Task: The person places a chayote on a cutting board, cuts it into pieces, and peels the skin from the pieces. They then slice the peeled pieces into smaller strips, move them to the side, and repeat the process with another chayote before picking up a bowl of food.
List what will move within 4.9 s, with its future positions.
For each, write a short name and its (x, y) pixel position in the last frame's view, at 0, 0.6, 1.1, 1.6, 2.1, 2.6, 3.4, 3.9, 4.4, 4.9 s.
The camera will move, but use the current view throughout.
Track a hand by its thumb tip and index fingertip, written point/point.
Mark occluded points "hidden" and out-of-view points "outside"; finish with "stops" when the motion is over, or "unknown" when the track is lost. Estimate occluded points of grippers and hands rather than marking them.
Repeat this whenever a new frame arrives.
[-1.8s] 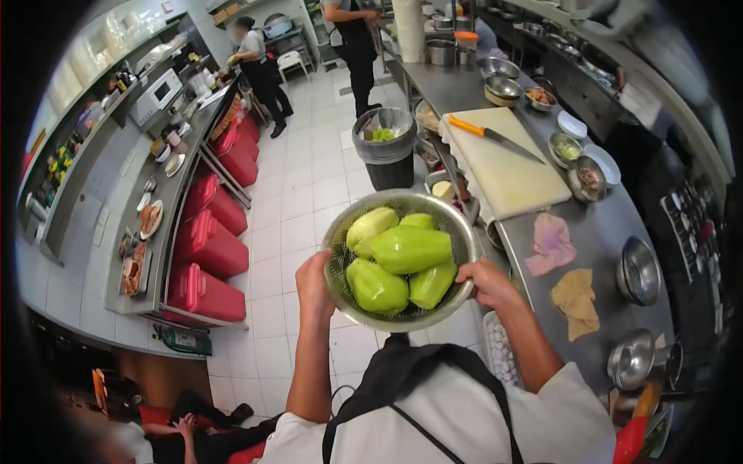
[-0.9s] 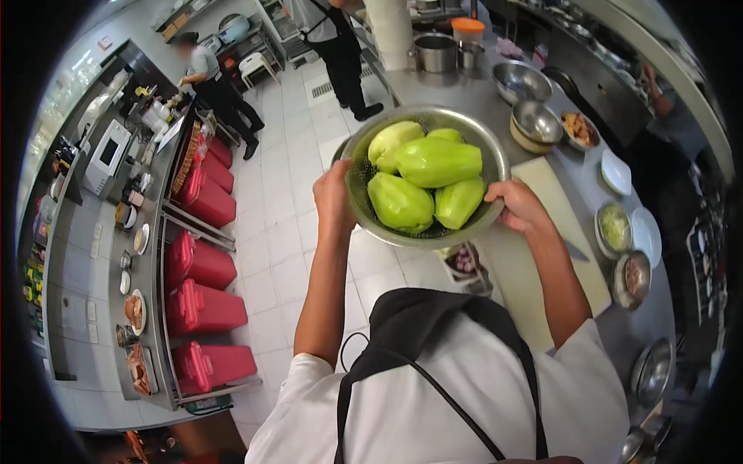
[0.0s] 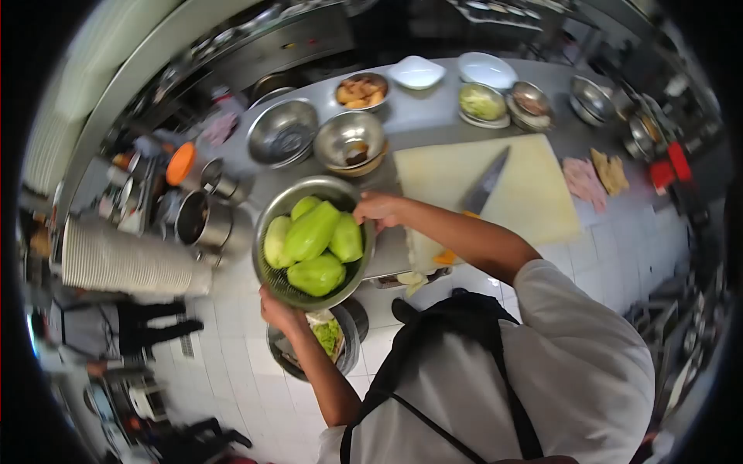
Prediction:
orange-handled knife: (474, 206) (473, 208) (483, 220) (488, 213) (499, 214) (521, 219) (584, 224) (617, 219) (586, 208) (595, 262)
green chayote: (311, 231) (310, 232) (310, 232) (310, 233) (304, 224) (471, 215) (478, 210) stops
left hand: (265, 282)/(271, 274) (329, 273)/(306, 258) (336, 274)/(315, 270) (321, 254)/(298, 213) (324, 245)/(295, 205) (460, 226)/(487, 203) (516, 209)/(532, 187) (576, 186)/(573, 177) (587, 198)/(586, 197) (584, 194)/(584, 194)
right hand: (355, 221)/(351, 220) (456, 233)/(458, 216) (473, 250)/(476, 231) (495, 247)/(505, 216) (506, 240)/(502, 230) (528, 235)/(529, 239) (589, 246)/(585, 241) (615, 248)/(623, 235) (585, 233)/(589, 214) (596, 292)/(602, 275)

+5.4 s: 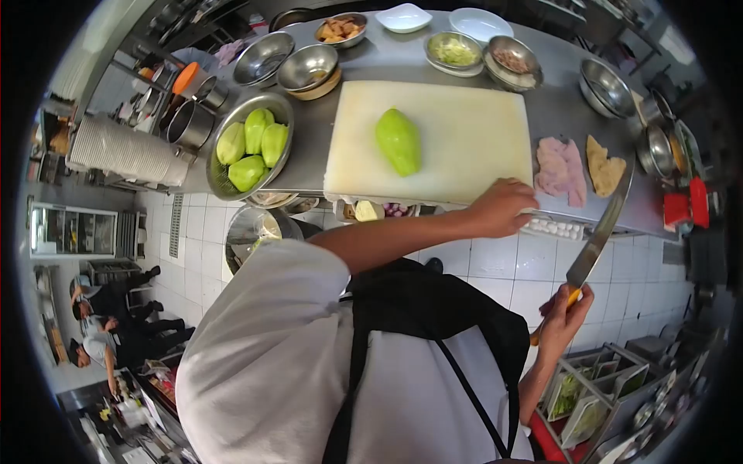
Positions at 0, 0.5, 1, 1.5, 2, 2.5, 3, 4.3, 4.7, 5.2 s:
orange-handled knife: (584, 262) (418, 169) (405, 159) (409, 158) stops
left hand: (526, 221)/(534, 211) (368, 148)/(358, 136) (390, 55)/(384, 42) (454, 83)/(460, 64) (460, 66)/(464, 42) (467, 78)/(476, 55) (445, 92)/(453, 75) (460, 69)/(475, 47) (442, 67)/(455, 54) (445, 71)/(459, 50)
right hand: (563, 287)/(571, 282) (425, 195)/(435, 189) (409, 182)/(418, 178) (413, 183)/(421, 186) (415, 183)/(424, 187) (412, 185)/(420, 191) stops

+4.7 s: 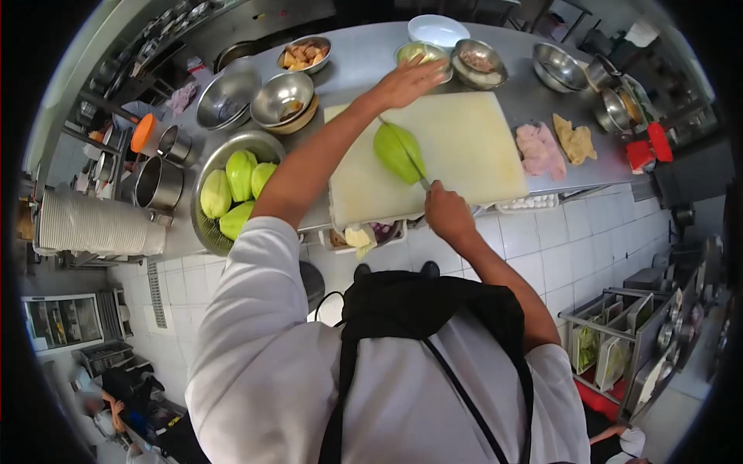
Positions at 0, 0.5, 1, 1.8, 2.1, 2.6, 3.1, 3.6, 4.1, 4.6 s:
orange-handled knife: (421, 177) (421, 177) (422, 178) (422, 175) (423, 177) (424, 173) (422, 173) (477, 168) (525, 208) (520, 215)
green chayote: (398, 153) (398, 153) (398, 153) (403, 155) (406, 153) (409, 148) (399, 190) (380, 161) (387, 164) (387, 164)
left hand: (440, 81)/(443, 66) (443, 85)/(448, 63) (437, 103)/(435, 96) (431, 129)/(424, 118) (431, 127)/(422, 118) (418, 96)/(417, 108) (418, 201)/(409, 162) (409, 195)/(403, 153) (450, 158)/(461, 142) (460, 138)/(435, 140)
right hand: (431, 196)/(437, 196) (431, 202)/(438, 202) (432, 194)/(439, 194) (437, 200)/(438, 194) (435, 198)/(436, 193) (434, 193)/(435, 190) (431, 192)/(435, 188) (481, 187)/(483, 192) (526, 227)/(524, 230) (519, 228)/(519, 233)

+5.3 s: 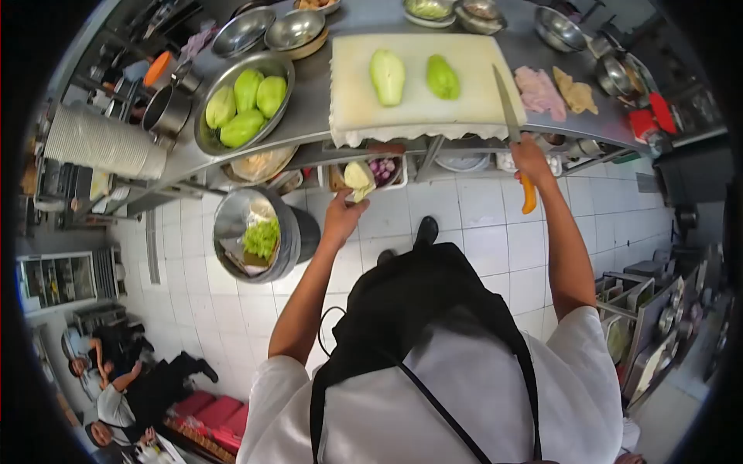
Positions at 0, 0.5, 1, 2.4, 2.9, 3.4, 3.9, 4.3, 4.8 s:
orange-handled knife: (514, 133) (516, 128) (515, 109) (500, 92) (499, 91) (486, 77) stops
green chayote half: (442, 77) (442, 77) (448, 76) (455, 78) (454, 76) (461, 76) stops
left hand: (368, 202)/(356, 193) (464, 126)/(451, 102) (456, 88)/(444, 66) (459, 101)/(452, 80) (451, 97)/(442, 77) (460, 96)/(454, 76) (455, 90)/(450, 74) stops
right hand: (513, 143)/(517, 145) (519, 145)/(521, 146) (521, 122)/(520, 122) (504, 107)/(507, 100) (503, 103)/(506, 102) (490, 93)/(496, 92) (496, 93)/(500, 92) (499, 93)/(504, 93) (494, 92)/(497, 91)

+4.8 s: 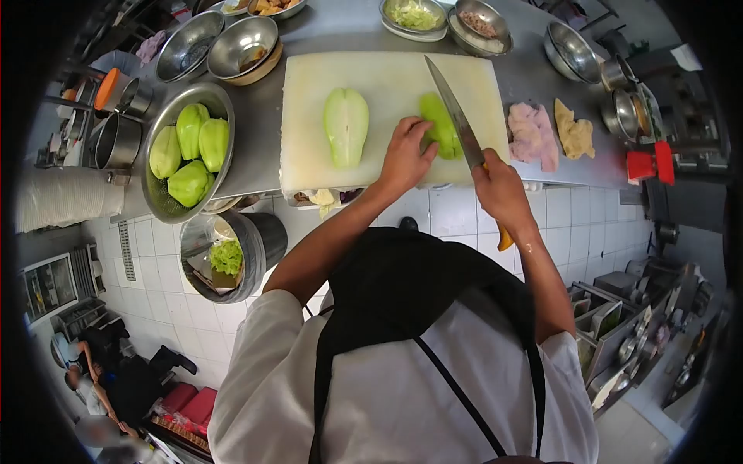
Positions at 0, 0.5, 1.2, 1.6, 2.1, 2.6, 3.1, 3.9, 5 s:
orange-handled knife: (472, 151) (462, 146) (456, 144) (455, 143) (465, 149) (446, 151) (451, 159) (452, 159) (403, 131)
green chayote: (346, 126) (346, 126) (346, 126) (346, 126) (346, 126) (346, 125) (350, 124) (378, 121) (370, 127)
green chayote half: (441, 125) (439, 125) (446, 134) (446, 134) (456, 131) (451, 121) stops
left hand: (434, 146)/(429, 124) (433, 132)/(429, 111) (503, 97)/(499, 76) (489, 104)/(485, 84) (463, 128)/(462, 99) (344, 149)/(310, 125) (366, 120)/(338, 101) (393, 165)/(382, 133) (411, 20)/(403, 5)
right hand: (479, 169)/(484, 164) (467, 167)/(474, 163) (465, 172)/(468, 167) (462, 177)/(464, 170) (469, 167)/(469, 167) (453, 169)/(455, 170) (459, 179)/(460, 182) (457, 176)/(461, 178) (411, 147)/(417, 141)

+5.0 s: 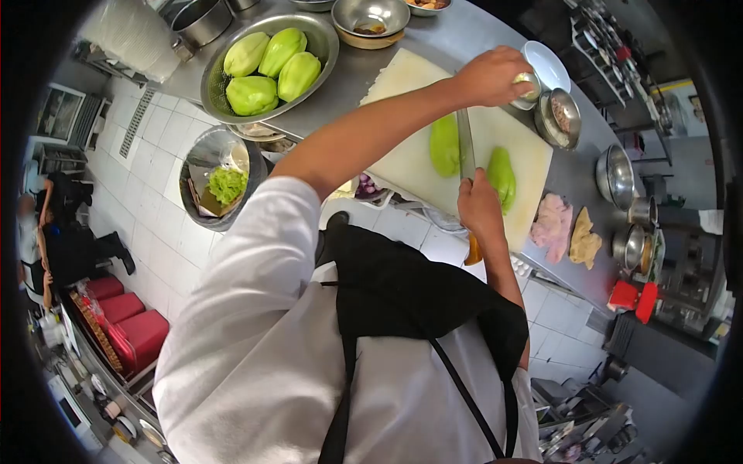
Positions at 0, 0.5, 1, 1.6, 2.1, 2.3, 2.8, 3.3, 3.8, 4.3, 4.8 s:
orange-handled knife: (467, 165) (465, 162) (456, 169) (472, 182) (472, 185) (471, 186) (457, 194) (465, 195) (462, 173) (462, 198) (451, 209)
green chayote: (445, 144) (445, 144) (445, 144) (449, 138) (443, 138) (441, 138) (419, 130) (416, 124) (408, 122) (392, 126) (398, 124)
green chayote wedge: hidden hidden (462, 152) (478, 151) stops
left hand: (528, 87)/(528, 72) (539, 122)/(539, 100) (506, 130)/(511, 104) (441, 147)/(444, 130) (425, 146)/(429, 110) (421, 143)/(428, 109) (406, 137)/(388, 98) (403, 148)/(391, 118) (383, 124)/(377, 113) (368, 117)/(365, 94) (383, 136)/(406, 111)
right hand: (467, 180)/(472, 179) (465, 182)/(471, 182) (455, 187)/(462, 186) (473, 195)/(473, 194) (471, 198)/(471, 198) (471, 199)/(470, 202) (459, 211)/(461, 217) (468, 213)/(469, 219) (465, 188)/(470, 179) (465, 217)/(467, 208) (446, 227)/(458, 213)

